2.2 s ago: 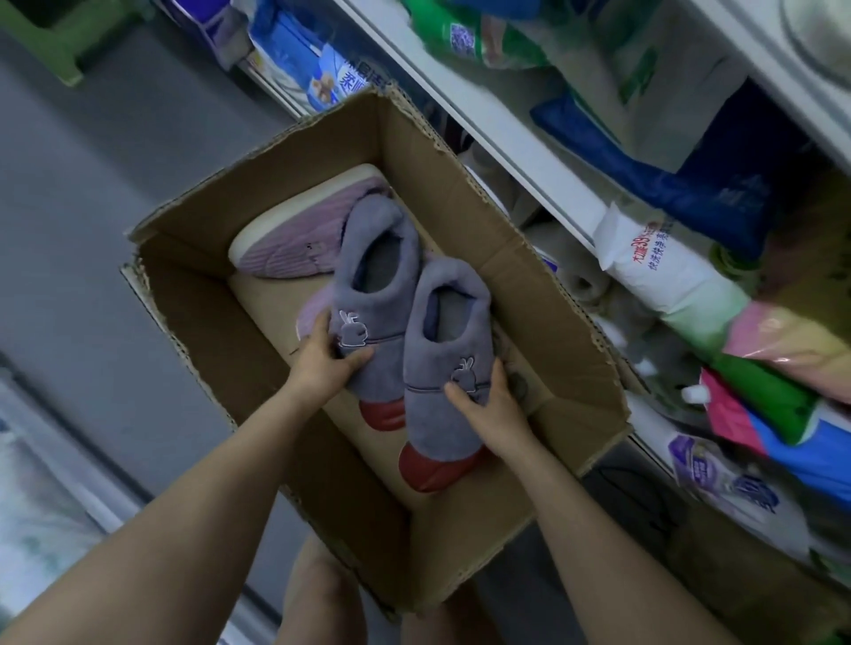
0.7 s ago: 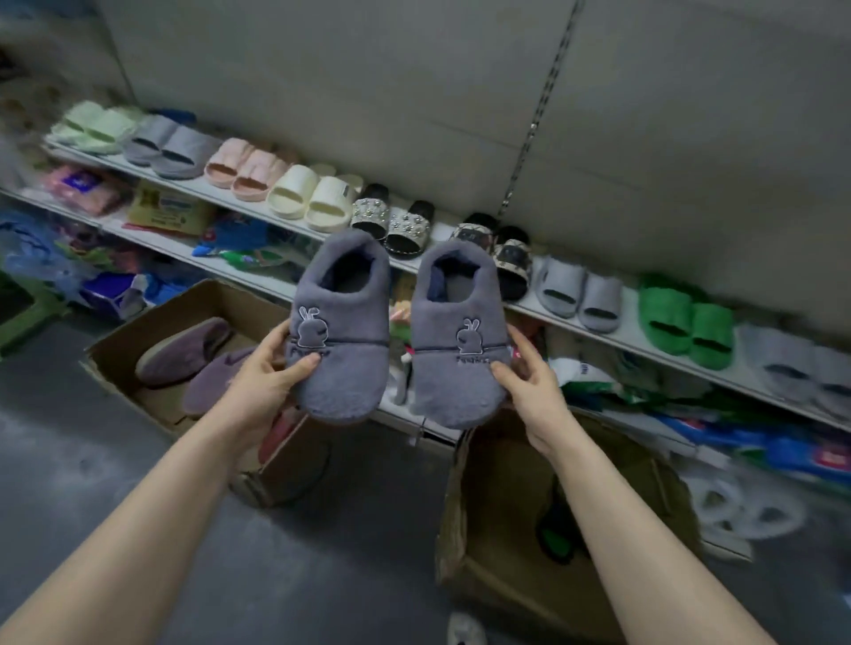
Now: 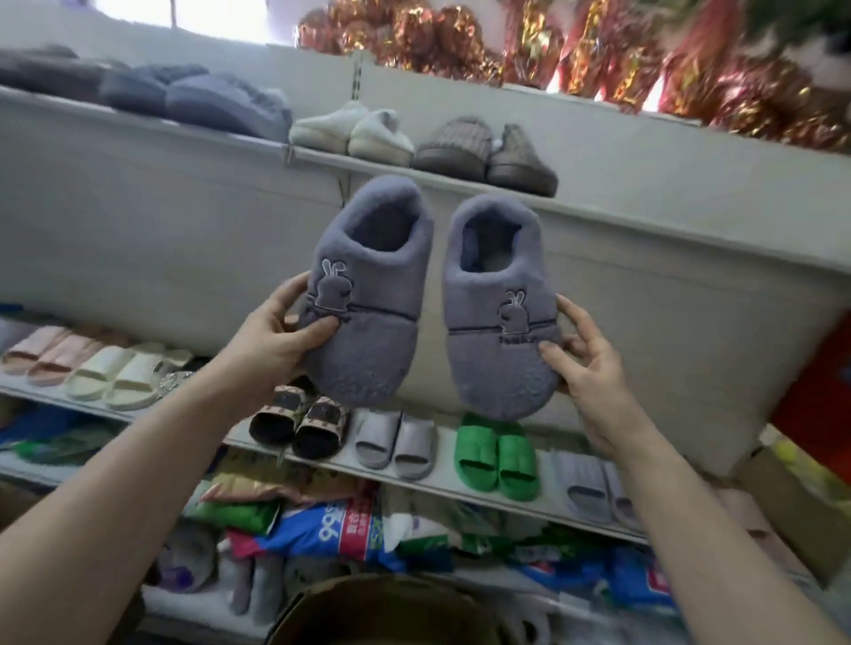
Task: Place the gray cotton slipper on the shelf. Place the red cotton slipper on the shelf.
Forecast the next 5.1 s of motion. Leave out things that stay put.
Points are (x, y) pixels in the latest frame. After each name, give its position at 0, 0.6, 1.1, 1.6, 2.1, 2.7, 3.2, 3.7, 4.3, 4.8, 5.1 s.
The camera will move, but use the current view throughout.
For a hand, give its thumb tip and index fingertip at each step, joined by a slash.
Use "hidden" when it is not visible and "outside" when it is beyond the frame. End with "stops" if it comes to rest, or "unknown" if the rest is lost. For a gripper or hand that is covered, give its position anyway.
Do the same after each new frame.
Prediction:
gray cotton slipper with rabbit: (368, 290) (600, 194) (605, 174) (594, 176) (602, 174) (594, 180) stops
gray cotton slipper with rabbit: (500, 306) (729, 217) (710, 186) (661, 184) (665, 182) (666, 192) stops
red fur-lined slipper: outside outside outside outside outside outside outside outside outside (11, 603) outside
red fur-lined slipper: outside outside outside outside outside outside outside outside outside (21, 641) outside
left hand: (335, 323)/(333, 277) (599, 181)/(603, 177) (643, 190)/(624, 153) (615, 201)/(625, 193) (612, 210)/(617, 194) (390, 332)/(393, 325) outside/(13, 528) outside outside outside outside
right hand: (538, 347)/(549, 300) (769, 231)/(761, 214) (711, 193)/(726, 175) (667, 202)/(669, 181) (657, 213)/(663, 187) (446, 346)/(451, 320) (108, 529)/(127, 495) outside outside (2, 644)/(27, 628) outside

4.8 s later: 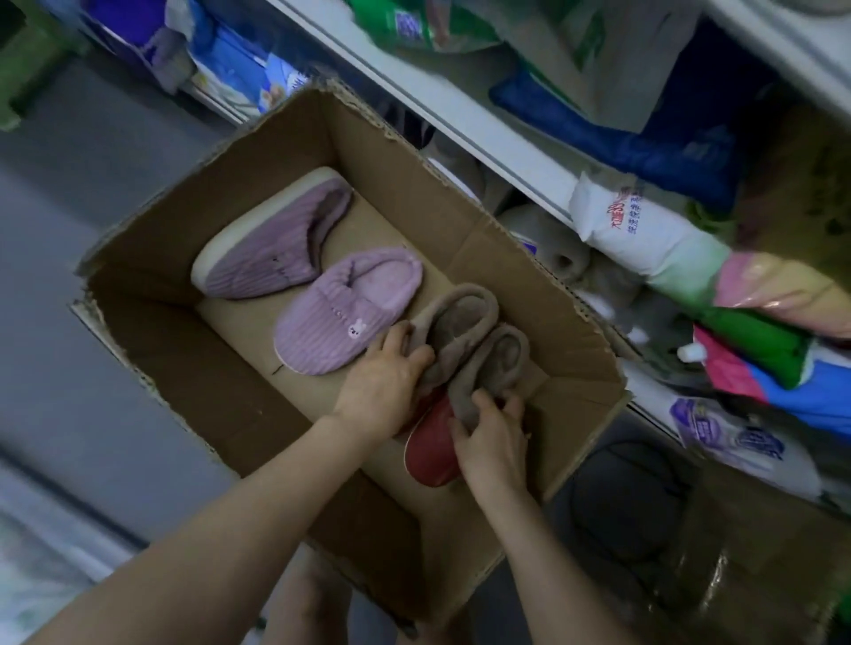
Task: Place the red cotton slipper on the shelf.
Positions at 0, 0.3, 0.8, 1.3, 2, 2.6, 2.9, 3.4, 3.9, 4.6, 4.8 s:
red fur-lined slipper: (436, 343) (362, 313) (354, 322) (354, 335) (578, 556) hidden hidden hidden hidden hidden hidden
red fur-lined slipper: (464, 406) (422, 360) (409, 355) (420, 377) outside hidden hidden hidden hidden hidden hidden
left hand: (427, 381)/(425, 360) (359, 341)/(348, 313) (345, 382)/(320, 282) (337, 366)/(323, 294) outside/(506, 411) unknown
right hand: (455, 416)/(467, 391) (410, 382)/(425, 359) (382, 392)/(420, 380) (433, 391)/(461, 364) outside unknown

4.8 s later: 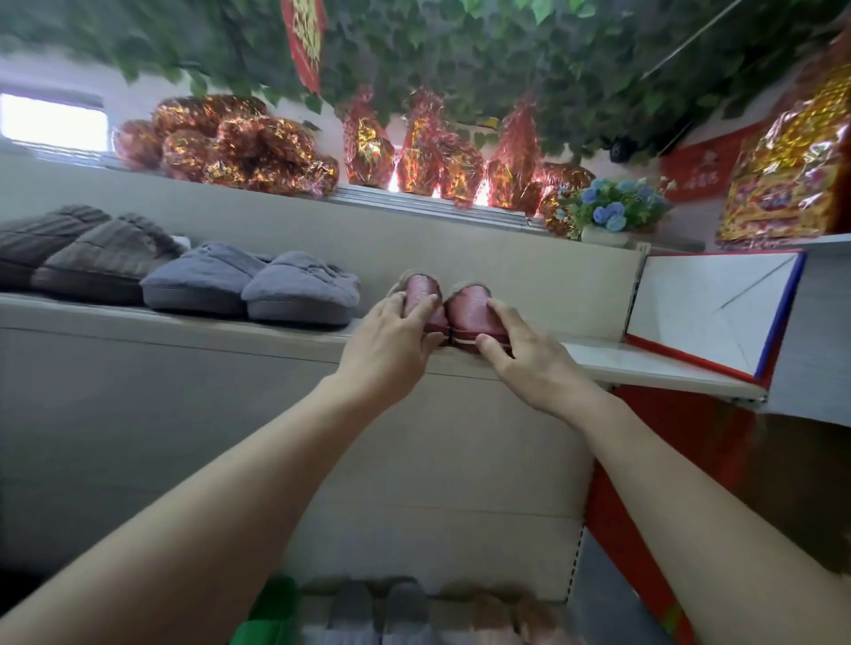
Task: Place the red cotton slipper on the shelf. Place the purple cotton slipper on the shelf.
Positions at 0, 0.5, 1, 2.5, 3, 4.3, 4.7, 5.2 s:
red fur-lined slipper: (423, 305) (419, 304) (405, 303) stops
left hand: (437, 332)/(431, 291) (417, 352)/(424, 315) (135, 558)/(167, 509) unknown
right hand: (478, 338)/(487, 307) (475, 342)/(479, 320) (267, 520)/(283, 470) unknown

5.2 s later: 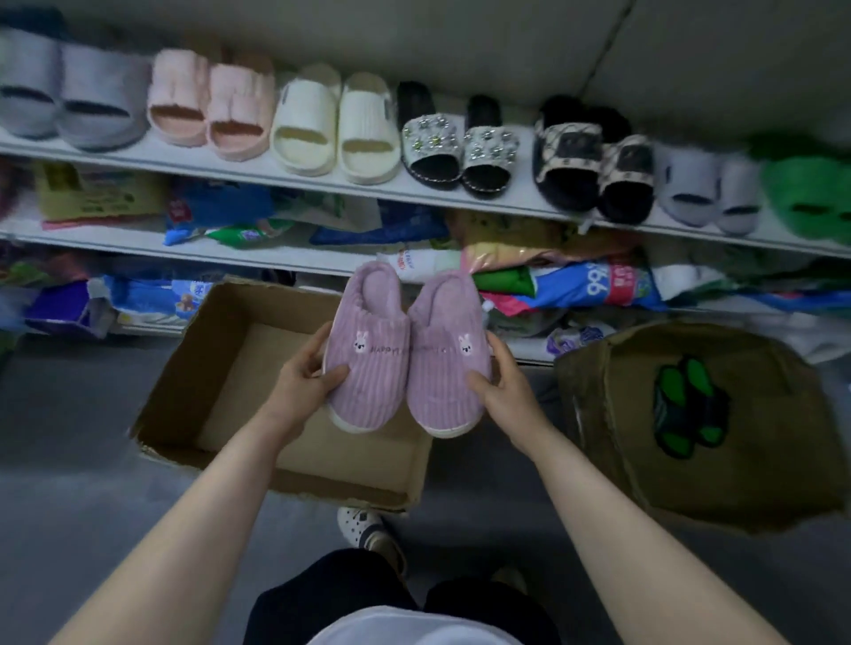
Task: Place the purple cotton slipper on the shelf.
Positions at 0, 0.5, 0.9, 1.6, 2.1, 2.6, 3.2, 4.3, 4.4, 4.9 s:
purple ribbed cotton slipper: (366, 347) (649, 349) outside outside outside outside outside outside stops
purple ribbed cotton slipper: (447, 354) (780, 392) outside outside outside hidden outside outside stops
left hand: (353, 369)/(335, 323) (659, 380)/(649, 313) outside outside unknown
right hand: (464, 373)/(476, 330) (799, 423)/(833, 372) outside outside unknown

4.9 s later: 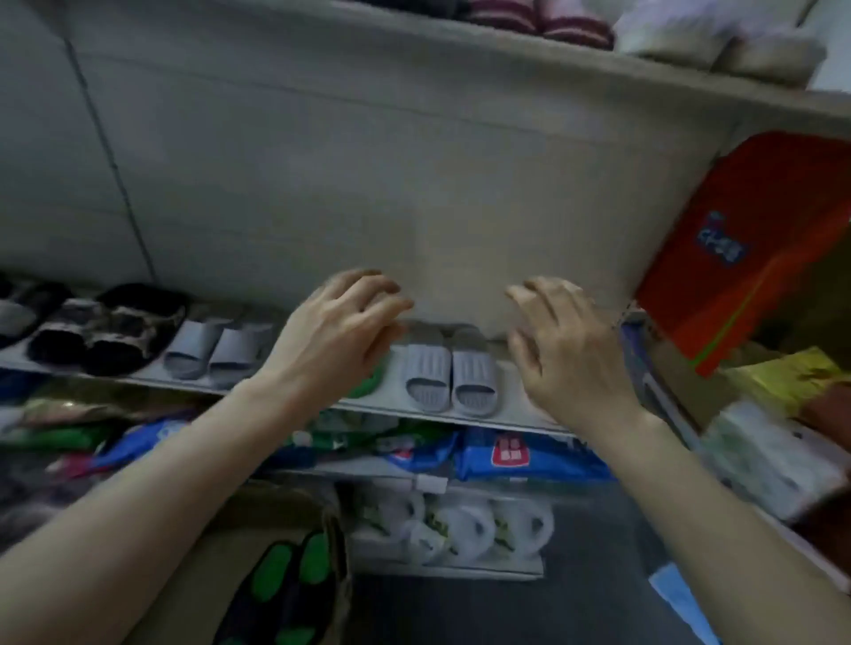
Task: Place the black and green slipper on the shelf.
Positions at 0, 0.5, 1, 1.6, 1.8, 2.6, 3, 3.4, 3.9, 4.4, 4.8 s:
black and green slide slipper: (259, 601) (259, 601) (252, 610) (207, 632) (208, 636) (186, 586) (249, 453) (373, 310) (671, 78) (721, 19) outside
black and green slide slipper: (308, 589) (308, 589) (302, 594) (263, 611) (266, 613) (246, 558) (302, 452) (439, 314) outside outside outside
left hand: (396, 319)/(400, 302) (159, 581)/(179, 560) (213, 641)/(227, 596) (196, 632)/(191, 611) (205, 633)/(179, 623) (156, 597)/(153, 554) (201, 478)/(205, 421) (332, 321)/(337, 253) (701, 64)/outside outside outside
right hand: (516, 328)/(516, 291) (273, 549)/(282, 523) (299, 625)/(308, 581) (257, 614)/(275, 582) (255, 616)/(293, 588) (237, 558)/(277, 520) (302, 463)/(346, 419) (460, 320)/(507, 282) outside outside outside

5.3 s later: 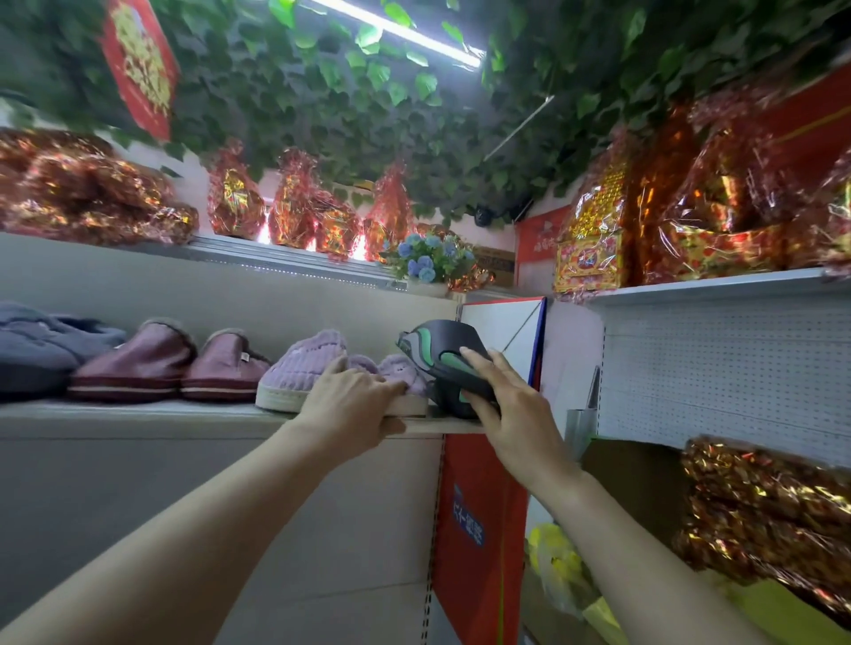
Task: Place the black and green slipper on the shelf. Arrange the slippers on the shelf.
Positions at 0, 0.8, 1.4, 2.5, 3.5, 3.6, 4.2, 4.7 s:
red fur-lined slipper: (134, 363) (134, 363) (134, 363) (134, 363) (35, 348) (38, 348) (21, 349) outside
red fur-lined slipper: (225, 368) (225, 368) (225, 368) (225, 368) (108, 360) (107, 364) (102, 357) (50, 354)
purple ribbed cotton slipper: (300, 371) (235, 369) (239, 372) (249, 366) (217, 362) stops
purple ribbed cotton slipper: (395, 383) (338, 380) (328, 376) (322, 376) (292, 377) stops
black and green slide slipper: (445, 359) (406, 388) (410, 384) stops
black and green slide slipper: (459, 402) (459, 402) (461, 386) (470, 388) (470, 388) (470, 388) (470, 388) hidden
left hand: (407, 423)/(409, 384) (347, 410)/(326, 375) (422, 405)/(424, 395) (266, 399)/(269, 369) (42, 373)/(55, 332) (41, 375)/(66, 331) (12, 398)/(44, 362) outside
right hand: (467, 392)/(461, 345) (410, 421)/(407, 378) (469, 401)/(463, 403) (307, 399)/(323, 372) (79, 374)/(85, 361) (97, 372)/(100, 350) (83, 399)/(99, 375) (6, 366)/(44, 335)

